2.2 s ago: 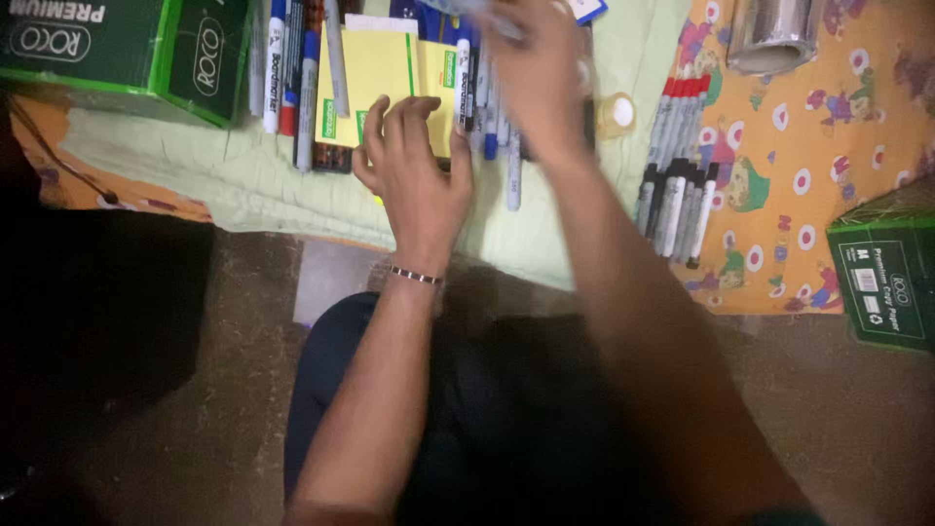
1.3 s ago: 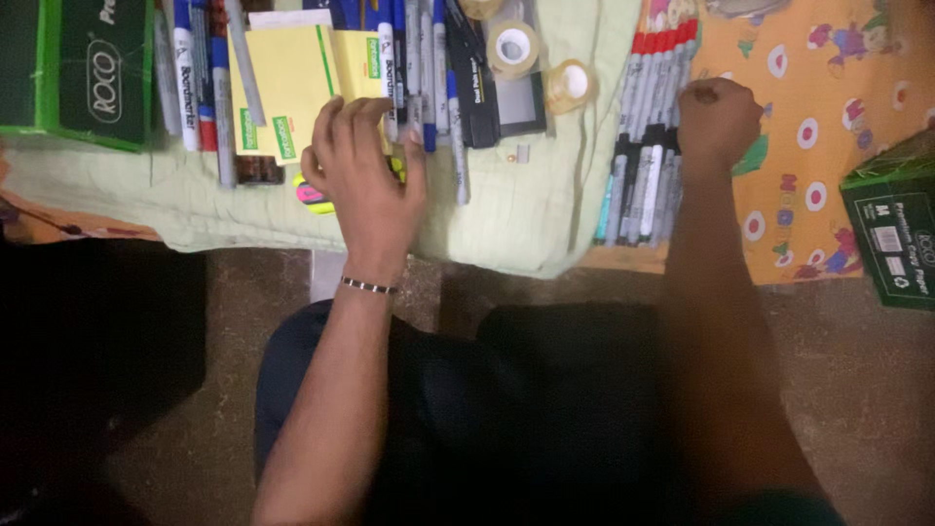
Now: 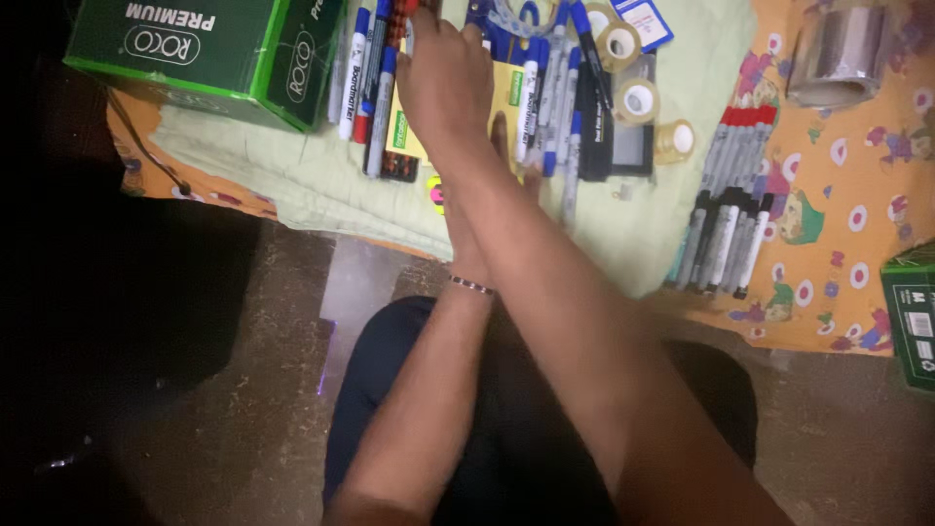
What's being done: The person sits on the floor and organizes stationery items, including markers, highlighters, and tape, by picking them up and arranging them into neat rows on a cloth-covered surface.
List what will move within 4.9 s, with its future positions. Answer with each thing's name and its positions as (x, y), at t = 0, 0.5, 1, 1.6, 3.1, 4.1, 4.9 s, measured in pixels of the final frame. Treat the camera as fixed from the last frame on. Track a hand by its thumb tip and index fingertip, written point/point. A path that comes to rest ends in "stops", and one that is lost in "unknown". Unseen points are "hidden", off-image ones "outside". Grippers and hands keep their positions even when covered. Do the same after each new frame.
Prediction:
grey marker with red cap: (411, 32) (432, 59) (796, 177) (780, 172) (771, 169) stops
grey marker with red cap: (337, 73) (337, 73) (337, 73) (337, 73) (336, 69) (436, 42) (803, 199)
left hand: (535, 169)/(490, 112) (549, 177)/(503, 118) (554, 188)/(539, 134) (556, 195)/(549, 144) (554, 177)/(537, 128) (573, 188)/(568, 142) (591, 227)/(601, 177)
right hand: (404, 58)/(417, 10) (444, 15)/(455, 22) (799, 175)/(802, 158) (785, 180)/(794, 169) (325, 134)/(342, 71) (461, 77)/(443, 76) (817, 183)/(820, 169)

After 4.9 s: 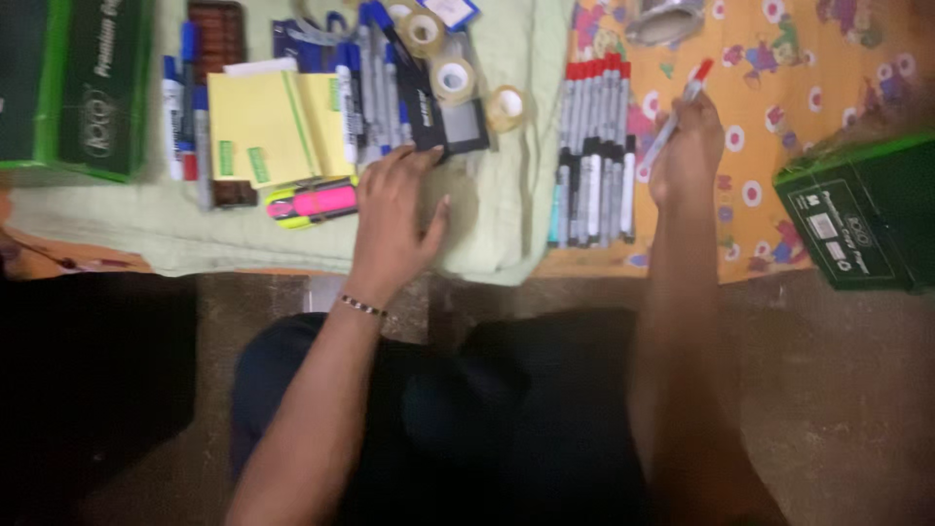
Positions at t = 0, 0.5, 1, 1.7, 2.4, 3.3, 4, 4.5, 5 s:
grey marker with red cap: (676, 114) (631, 109) (642, 93) stops
grey marker with red cap: (188, 134) (188, 134) (188, 134) (188, 134) (188, 132) (181, 90) (542, 164) (664, 94) (645, 94)
left hand: (443, 202)/(433, 152) (436, 194)/(427, 148) (425, 191)/(411, 141) (297, 166)/(272, 144) (198, 161)/(189, 165) (199, 146)/(207, 160) (462, 243)/(437, 208) (491, 244)/(502, 210) (492, 239)/(505, 211)
right hand: (683, 95)/(683, 81) (642, 118)/(647, 105) (667, 91)/(671, 68) (415, 209)/(408, 195) (425, 222)/(416, 210) (432, 230)/(426, 217) (560, 203)/(557, 174) (664, 118)/(671, 111) (658, 113)/(657, 105)

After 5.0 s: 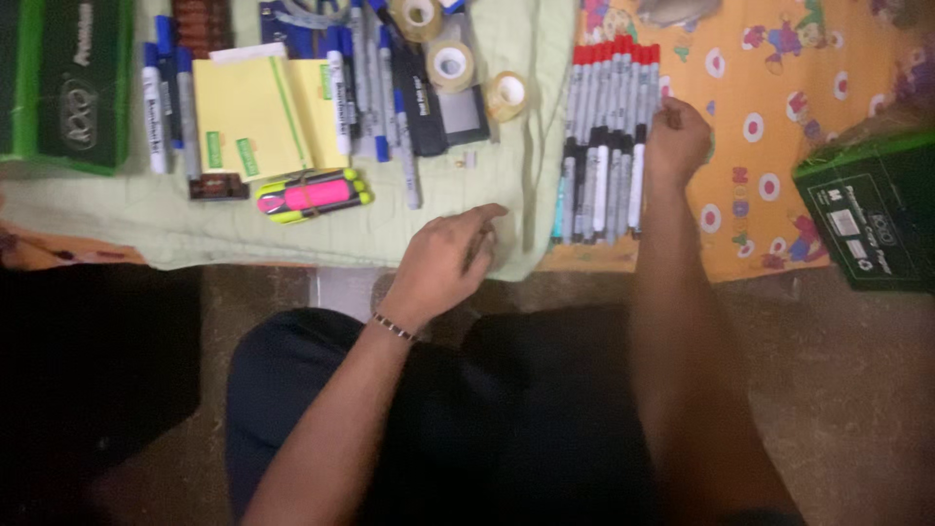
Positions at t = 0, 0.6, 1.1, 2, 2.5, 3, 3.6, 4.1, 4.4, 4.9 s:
grey marker with blue cap: (406, 150) (399, 154) (443, 211) (642, 170) (657, 172) (646, 201) stops
white board marker with blue cap: (339, 94) (339, 94) (339, 94) (339, 94) (339, 94) (339, 94) (330, 83) (343, 85) (565, 91) (664, 171)
left hand: (486, 241)/(500, 213) (415, 206)/(389, 201) (443, 279)/(427, 274) (505, 326)/(508, 278) (482, 304)/(474, 253) (401, 252)/(371, 217) (377, 226)/(341, 189) (384, 227)/(345, 186) (397, 231)/(369, 193) (437, 257)/(425, 217)
right hand: (666, 113)/(666, 104) (451, 233)/(441, 227) (460, 227)/(456, 204) (641, 182)/(643, 182) (652, 166)/(658, 156) (399, 208)/(402, 191) (326, 110)/(344, 104) (342, 112)/(364, 103) (563, 142)/(577, 121) (661, 191)/(662, 196)

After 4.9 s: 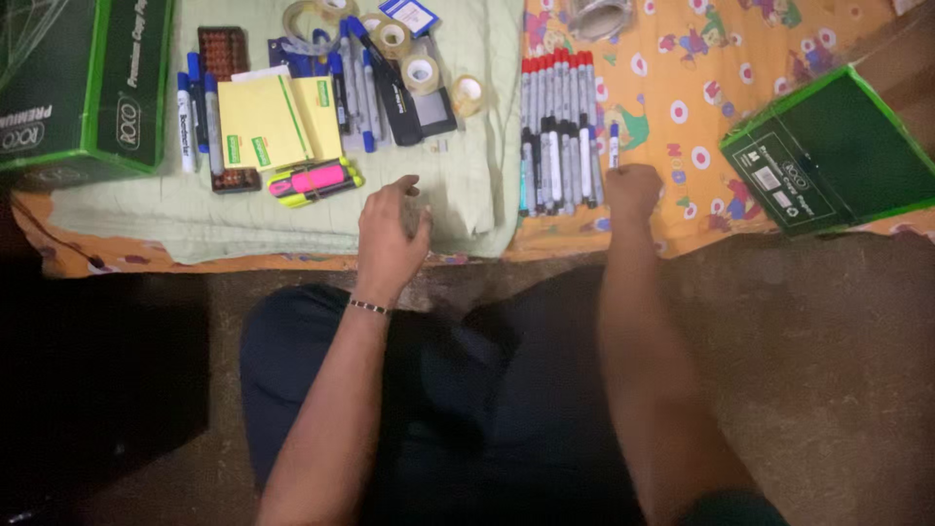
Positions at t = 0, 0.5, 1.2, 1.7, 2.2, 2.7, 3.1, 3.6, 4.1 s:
black marker with blue cap: (371, 54) (371, 54) (371, 54) (371, 55) (445, 85) (610, 158) (605, 163) (598, 154) (598, 154)
left hand: (426, 212)/(414, 179) (431, 214)/(418, 180) (411, 206)/(390, 174) (393, 188)/(375, 167) (405, 194)/(388, 168) (418, 220)/(403, 186) (422, 226)/(406, 190) (392, 200)/(369, 173) (381, 190)/(358, 170)
right hand: (614, 174)/(617, 179) (614, 179)/(611, 180) (507, 140)/(514, 126) (386, 83)/(391, 67) (459, 128)/(465, 105) (613, 168)/(618, 166) (610, 177)/(608, 171) (466, 153)/(471, 136) (375, 123)/(387, 117)

